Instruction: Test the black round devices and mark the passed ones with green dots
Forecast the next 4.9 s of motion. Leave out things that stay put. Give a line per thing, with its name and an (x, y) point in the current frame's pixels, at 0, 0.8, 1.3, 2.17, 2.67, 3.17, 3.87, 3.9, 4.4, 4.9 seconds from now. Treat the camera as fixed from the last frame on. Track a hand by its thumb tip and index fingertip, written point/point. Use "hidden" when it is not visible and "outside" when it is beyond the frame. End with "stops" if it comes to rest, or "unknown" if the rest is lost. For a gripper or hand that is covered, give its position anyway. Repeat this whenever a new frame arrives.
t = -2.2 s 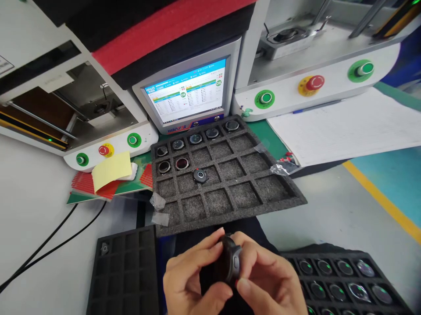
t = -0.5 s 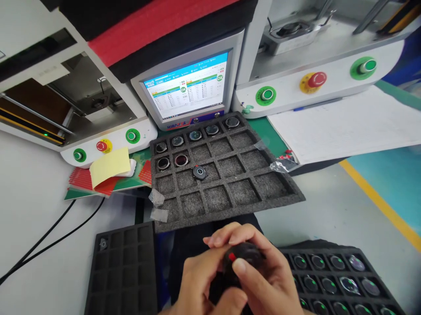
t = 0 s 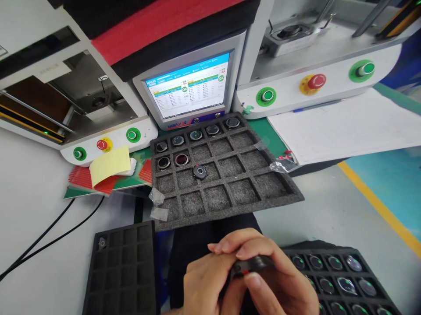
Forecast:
black round smartwatch: (254, 267) (255, 261) (263, 270) (239, 261) (247, 276) (237, 251) (248, 196) (250, 193) (256, 187) (265, 179)
left hand: (246, 279)/(254, 258) (242, 269)/(248, 247) (246, 279)/(251, 248) (230, 276)/(241, 249) outside/(269, 293) (251, 267)/(239, 245) (211, 175)/(211, 173) (206, 176)/(204, 168) (195, 178)/(194, 168) (205, 174)/(204, 163)
right hand: (250, 273)/(240, 261) (255, 259)/(247, 262) (267, 274)/(258, 272) (243, 282)/(230, 268) outside unknown

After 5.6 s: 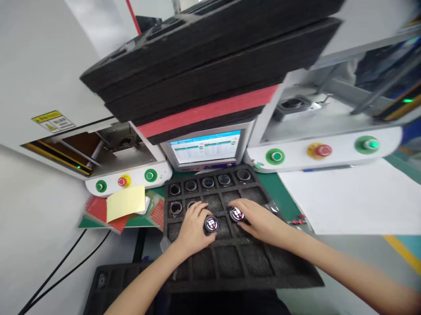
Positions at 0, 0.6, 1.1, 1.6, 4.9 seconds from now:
black round smartwatch: (237, 214) (241, 221) stops
black round smartwatch: (124, 143) hidden hidden (170, 202) hidden
left hand: (214, 237)/(214, 219) (127, 139)/(124, 140) unknown
right hand: (242, 220)/(227, 210) (318, 100)/(320, 110) (290, 100)/(293, 102) unknown

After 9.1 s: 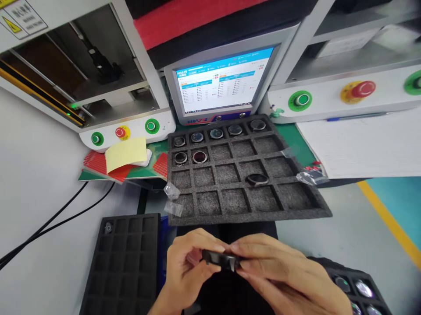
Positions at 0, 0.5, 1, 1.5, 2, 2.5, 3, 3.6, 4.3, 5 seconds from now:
black round smartwatch: (221, 259) (235, 241) (205, 204) (222, 216) (229, 222) (233, 228) (221, 202) (220, 145) stops
black round smartwatch: (257, 179) (257, 179) (257, 179) (257, 179) (257, 179) (257, 179) (257, 179) (257, 179) (253, 202) (253, 245)
clear protective film: hidden (317, 170) (317, 170) (280, 184) (244, 238) (238, 236) (221, 204) hidden hidden hidden
left hand: (222, 265)/(226, 252) (241, 244)/(244, 239) (205, 198)/(209, 197) (227, 210)/(231, 211) (218, 220)/(239, 216) (239, 237)/(234, 212) (218, 196)/(222, 199) (228, 149)/(225, 150) (274, 207)/(266, 202) (256, 248)/(273, 239)
right hand: (243, 267)/(243, 276) (257, 242)/(265, 233) (319, 152)/(333, 140) (297, 176)/(310, 162) (243, 231)/(255, 220) (238, 233)/(253, 215) (271, 207)/(275, 205) (395, 216)/(407, 217) (303, 211)/(336, 199) (276, 244)/(290, 241)

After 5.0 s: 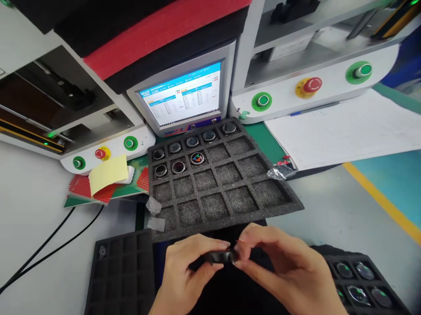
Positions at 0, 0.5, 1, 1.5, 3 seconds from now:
black round smartwatch: (222, 256) (219, 248) (203, 224) (218, 222) (223, 231)
clear protective film: (276, 173) (276, 173) (275, 170) (243, 232) (230, 235)
left hand: (221, 260)/(232, 250) (222, 251)/(231, 245) (206, 220)/(201, 211) (221, 223)/(227, 220) (225, 234)/(230, 220)
right hand: (233, 254)/(240, 251) (236, 252)/(238, 253) (280, 167)/(294, 154) (251, 226)/(262, 201) (236, 235)/(251, 213)

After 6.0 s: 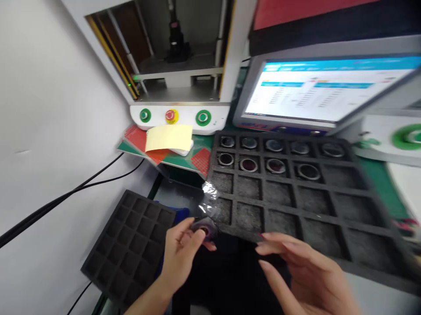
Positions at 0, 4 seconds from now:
black round smartwatch: (204, 229) (356, 246)
left hand: (204, 227)/(203, 231) (295, 249)/(287, 258)

